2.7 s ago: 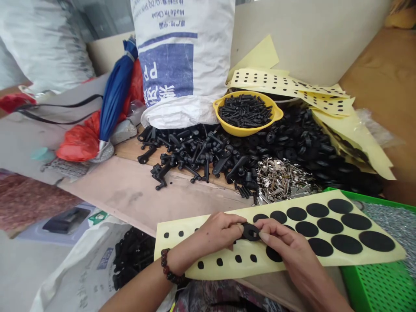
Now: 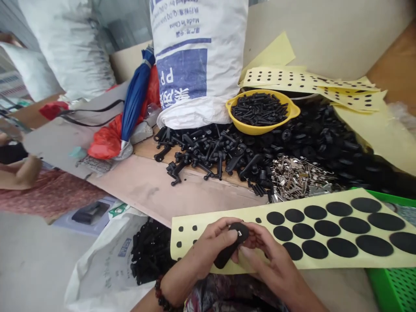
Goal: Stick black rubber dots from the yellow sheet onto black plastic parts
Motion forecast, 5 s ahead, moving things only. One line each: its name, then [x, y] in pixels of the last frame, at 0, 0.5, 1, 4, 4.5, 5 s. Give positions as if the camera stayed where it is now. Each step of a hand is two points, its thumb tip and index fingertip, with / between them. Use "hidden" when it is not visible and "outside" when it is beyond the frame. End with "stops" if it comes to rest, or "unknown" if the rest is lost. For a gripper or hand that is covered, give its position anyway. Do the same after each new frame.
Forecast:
black plastic handle part: hidden hidden hidden [153, 153] [244, 199] [262, 187]
left hand: [243, 234]/[243, 227] [153, 236]/[155, 220] [273, 274]/[261, 251] [157, 160]/[157, 152] [247, 209]/[255, 194] [263, 193]/[267, 175]
right hand: [245, 244]/[240, 227] [294, 246]/[293, 241] unknown

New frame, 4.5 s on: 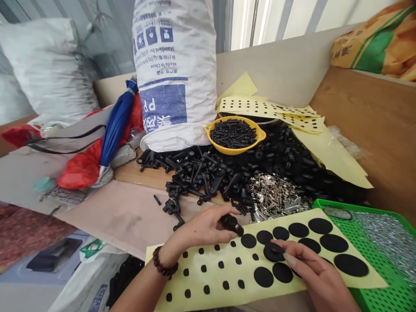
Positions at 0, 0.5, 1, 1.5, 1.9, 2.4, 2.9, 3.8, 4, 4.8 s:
black plastic handle part: [231, 224] [246, 211] [251, 254] [253, 257] [251, 259] [254, 258] [252, 259] [249, 258] [249, 259] hidden
black rubber dot: [274, 252] [276, 253] [270, 255] [264, 258] [262, 259] [261, 260] [259, 260] [254, 256] [253, 256] hidden
left hand: [234, 236]/[240, 218] [247, 217]/[249, 198] [256, 266]/[260, 247] [250, 257]/[263, 251] [251, 250]/[260, 250] [251, 259]/[260, 254] [257, 262]/[260, 260] [257, 253]/[250, 251] [260, 257]/[251, 252] [167, 269]/[170, 253]
right hand: [284, 255]/[287, 266] [289, 254]/[291, 266] [278, 253]/[285, 269] [272, 255]/[281, 270] [270, 256]/[279, 271] [267, 256]/[277, 273] [264, 262]/[274, 276] [267, 260]/[257, 250] [262, 260]/[253, 252] [277, 282]/[268, 277]

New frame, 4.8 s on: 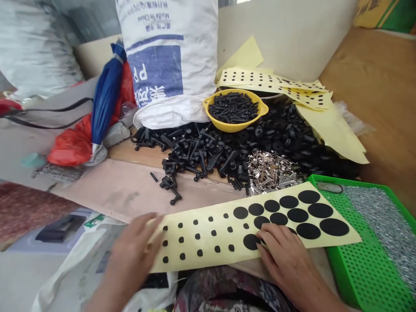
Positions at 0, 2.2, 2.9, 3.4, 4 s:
black plastic handle part: hidden [221, 213] [243, 226] [240, 232] [240, 234]
black rubber dot: [252, 242] hidden [254, 228] [253, 230] [251, 231]
left hand: [162, 236]/[164, 223] [217, 229]/[224, 205] [238, 240]/[253, 225] [241, 227]/[256, 236] [243, 225]/[256, 237]

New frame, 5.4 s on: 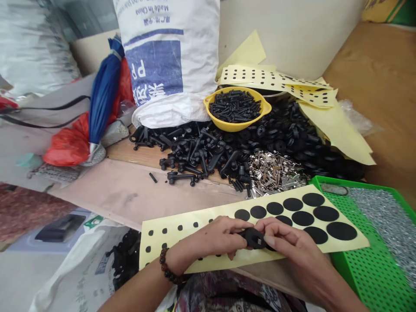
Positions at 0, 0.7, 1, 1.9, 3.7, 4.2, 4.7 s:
black plastic handle part: [247, 237] [249, 237] [249, 235] [242, 248] hidden hidden hidden
left hand: [244, 245]/[259, 241] [250, 242]/[261, 241] [257, 235]/[261, 238] [257, 231]/[246, 229] [226, 258]/[223, 251] [241, 240]/[237, 227] [242, 238]/[240, 224]
right hand: [263, 236]/[272, 248] [262, 237]/[270, 248] [262, 237]/[271, 249] [258, 239]/[249, 233] unknown

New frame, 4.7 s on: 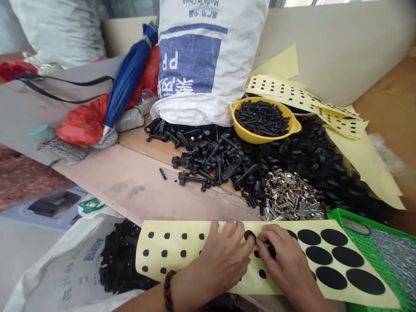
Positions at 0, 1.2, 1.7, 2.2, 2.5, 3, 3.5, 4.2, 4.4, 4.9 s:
black plastic handle part: [192, 179] [192, 179] [179, 178] [178, 165] [175, 170] [246, 226] [256, 241] [262, 253] stops
black rubber dot: [250, 237] hidden hidden [260, 250] [270, 252] [277, 246] [283, 251] [278, 254] [276, 254] [273, 253]
left hand: [252, 257]/[249, 241] [184, 196]/[188, 185] [183, 182]/[179, 182] [180, 178]/[177, 175] [173, 180]/[174, 175] [251, 227]/[250, 220] [264, 253]/[269, 242] [271, 243]/[278, 263] [270, 243]/[277, 263] [272, 250]/[275, 259]

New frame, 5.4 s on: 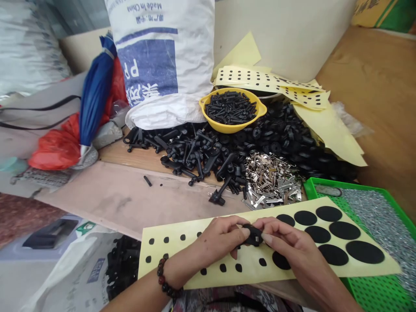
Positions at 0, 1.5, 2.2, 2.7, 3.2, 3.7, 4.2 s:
yellow sheet of black dots: [262, 244] [262, 244] [262, 244] [262, 244] [262, 244] [242, 242] [228, 237]
black plastic handle part: [246, 236] [247, 253] [238, 251] hidden hidden hidden hidden
black rubber dot: [254, 235] [257, 240] [243, 246] hidden hidden hidden hidden
left hand: [252, 232]/[256, 235] [259, 239]/[256, 233] [258, 259]/[242, 242] [113, 244]/[111, 231] [248, 272]/[245, 264] [252, 261]/[249, 250] [235, 254]/[239, 242]
right hand: [261, 232]/[267, 244] [267, 242]/[258, 234] [253, 249]/[236, 236] [289, 252]/[281, 245] [266, 250]/[261, 244] [268, 241]/[260, 239] [287, 236]/[277, 228]

